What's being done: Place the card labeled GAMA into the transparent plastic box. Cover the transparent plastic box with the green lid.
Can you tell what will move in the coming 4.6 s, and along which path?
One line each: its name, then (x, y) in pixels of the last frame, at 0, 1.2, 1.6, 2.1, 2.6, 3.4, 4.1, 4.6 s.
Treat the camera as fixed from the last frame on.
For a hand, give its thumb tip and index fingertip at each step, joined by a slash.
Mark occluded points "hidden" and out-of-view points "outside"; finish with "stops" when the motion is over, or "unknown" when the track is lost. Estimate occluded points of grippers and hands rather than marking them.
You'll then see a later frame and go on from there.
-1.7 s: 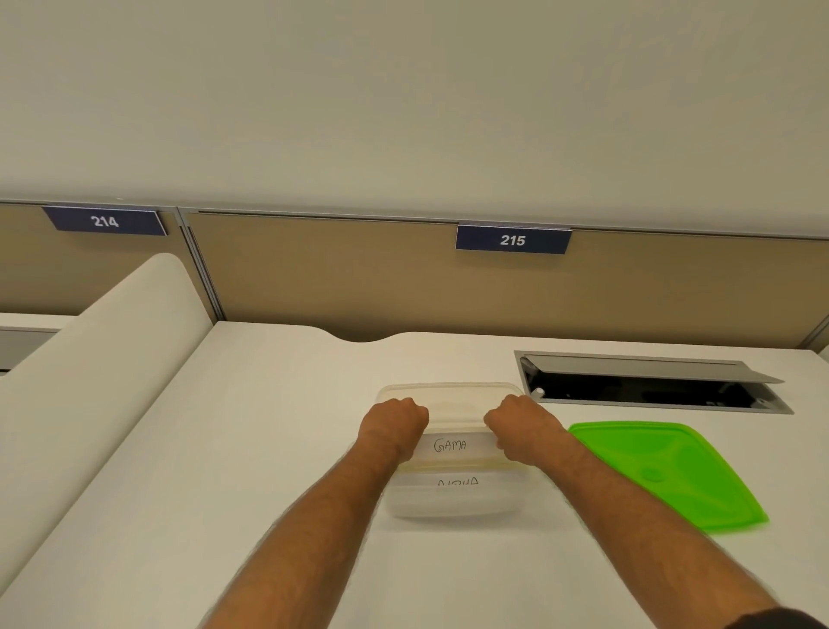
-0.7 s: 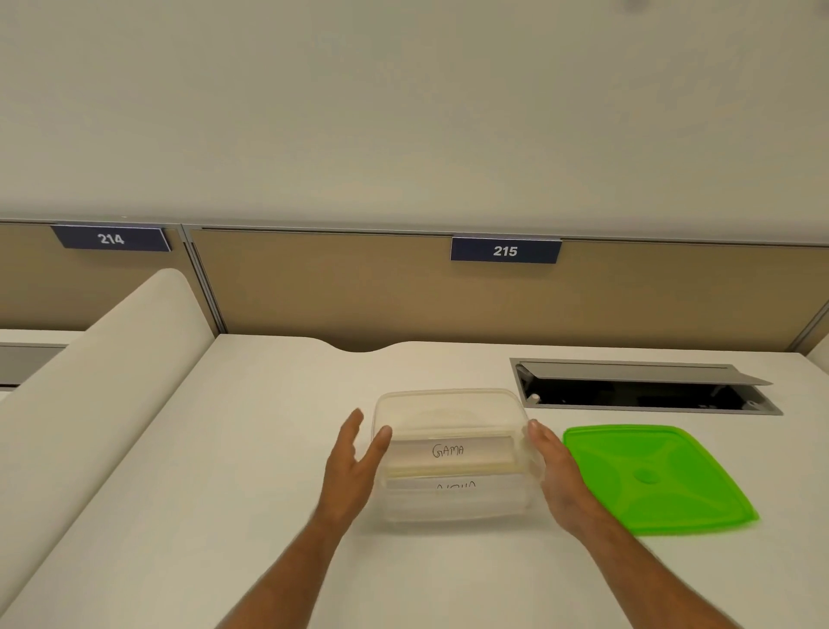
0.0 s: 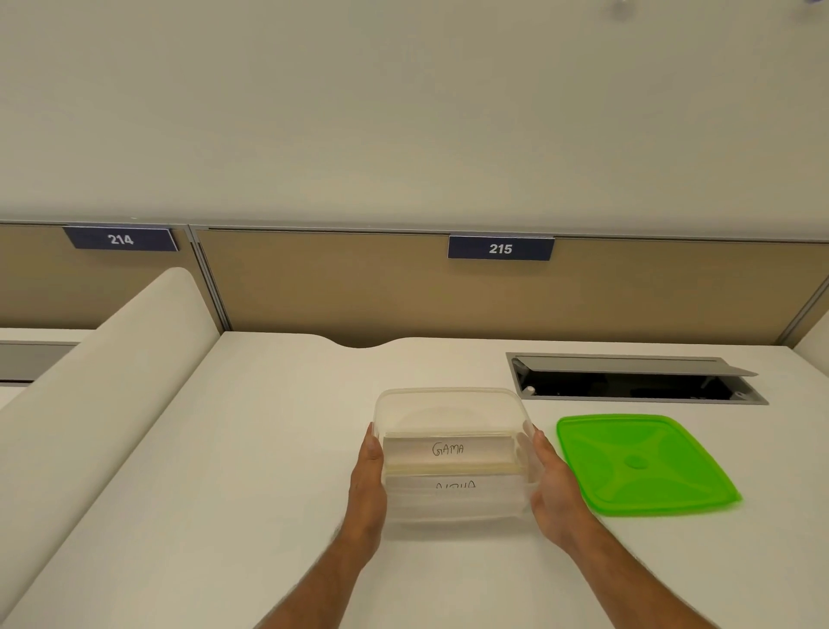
transparent plastic box: (453, 458) (456, 593) (454, 611) (453, 625) outside (452, 611) stops
left hand: (372, 434)/(384, 417) (354, 577)/(368, 539) (350, 594)/(363, 551) (346, 605)/(363, 562) (355, 612)/(367, 575) (565, 570)/(514, 474) (670, 534)/(605, 460) (652, 502)/(569, 461)
right hand: (533, 431)/(520, 423) (561, 579)/(546, 551) (562, 599)/(545, 563) (560, 608)/(543, 572) (563, 603)/(553, 565) (655, 578)/(670, 512) (729, 521)/(750, 478) (703, 485)/(722, 477)

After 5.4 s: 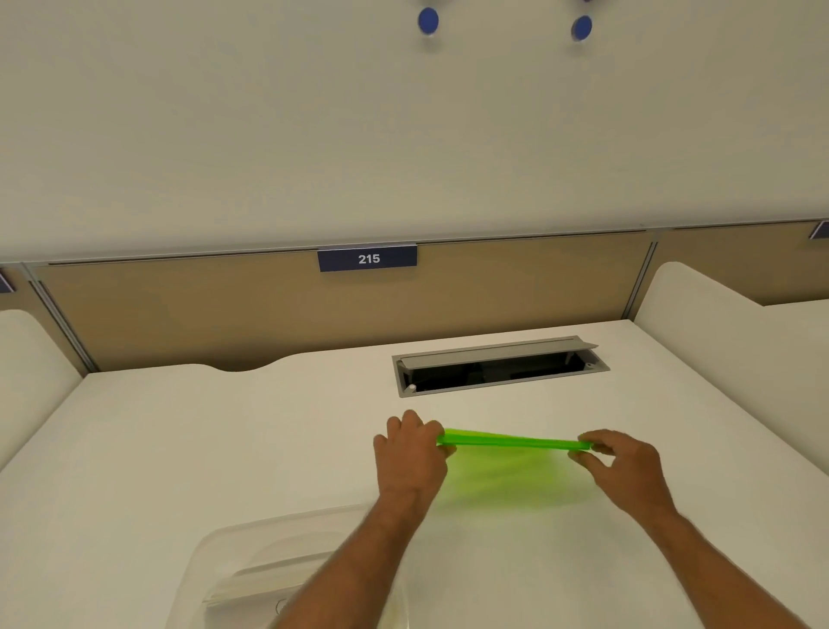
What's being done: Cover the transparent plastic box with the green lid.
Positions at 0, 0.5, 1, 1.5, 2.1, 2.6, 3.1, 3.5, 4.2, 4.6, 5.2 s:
green plastic lid: (514, 441) (506, 431) (417, 477) (351, 502) (316, 452) (307, 516) (307, 571) (306, 583) (306, 589) (308, 591) (311, 594)
left hand: (449, 437)/(438, 428) (436, 401)/(437, 402) (334, 420)/(343, 425) (256, 458)/(268, 459) (291, 533)/(273, 494) (161, 476)/(204, 489) (196, 512)/(190, 562) (188, 525)/(199, 526) (201, 530)/(205, 538) (202, 536)/(210, 552) (219, 508)/(206, 550)
right hand: (575, 457)/(581, 440) (578, 400)/(584, 379) (481, 428)/(482, 411) (405, 476)/(415, 453) (335, 528)/(356, 473) (381, 512)/(381, 480) (371, 494)/(374, 497) (367, 500)/(376, 503) (369, 510)/(376, 510) (376, 500)/(372, 526) (373, 505)/(373, 535)

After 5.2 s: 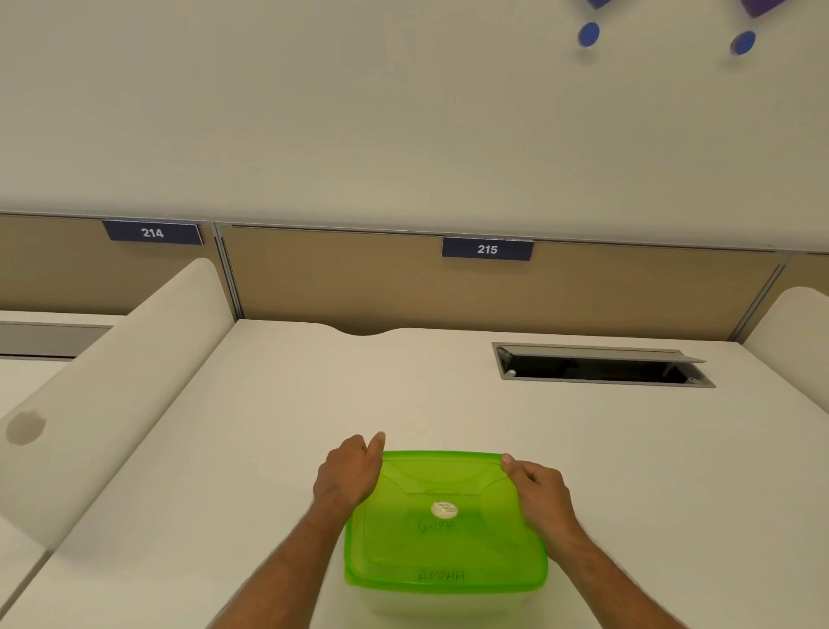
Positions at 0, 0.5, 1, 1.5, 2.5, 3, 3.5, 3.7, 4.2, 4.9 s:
left hand: (376, 434)/(366, 465) (376, 435)/(360, 462) (382, 445)/(359, 473) (365, 486)/(351, 506) (368, 490)/(347, 507) (368, 490)/(347, 508) (379, 449)/(366, 479) (380, 452)/(351, 469) (374, 450)/(357, 463) (380, 517)/(346, 509)
right hand: (504, 457)/(499, 483) (505, 456)/(506, 483) (506, 455)/(500, 480) (508, 454)/(507, 479) (521, 486)/(517, 516) (526, 493)/(533, 544) (499, 457)/(506, 474) (498, 458)/(509, 477) (503, 453)/(515, 476) (512, 531)/(528, 531)

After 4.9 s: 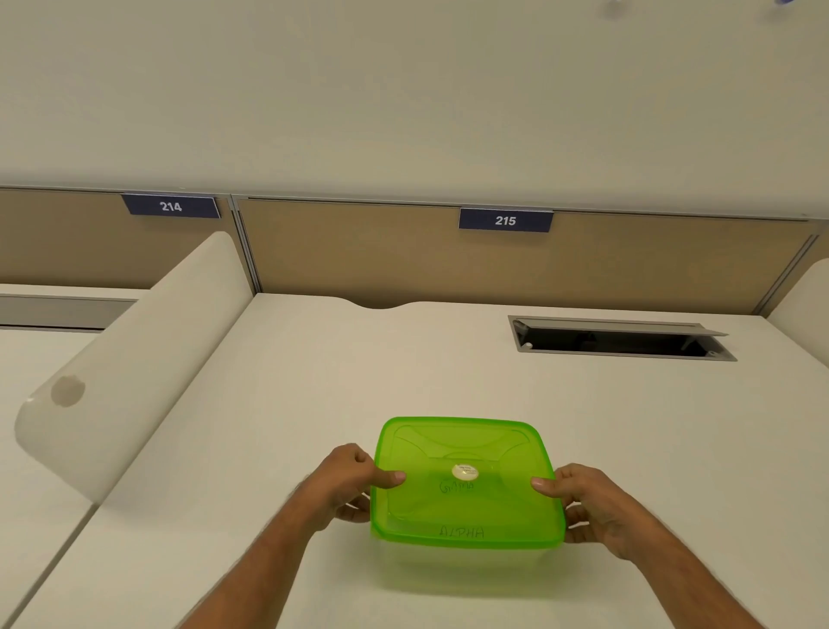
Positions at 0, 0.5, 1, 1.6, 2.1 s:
left hand: (403, 478)/(370, 470) (401, 521)/(370, 493) (402, 522)/(371, 493) (453, 467)/(435, 415) (456, 472)/(438, 420)
right hand: (531, 492)/(546, 493) (537, 534)/(549, 519) (537, 530)/(539, 526) (473, 473)/(498, 418) (467, 483)/(489, 425)

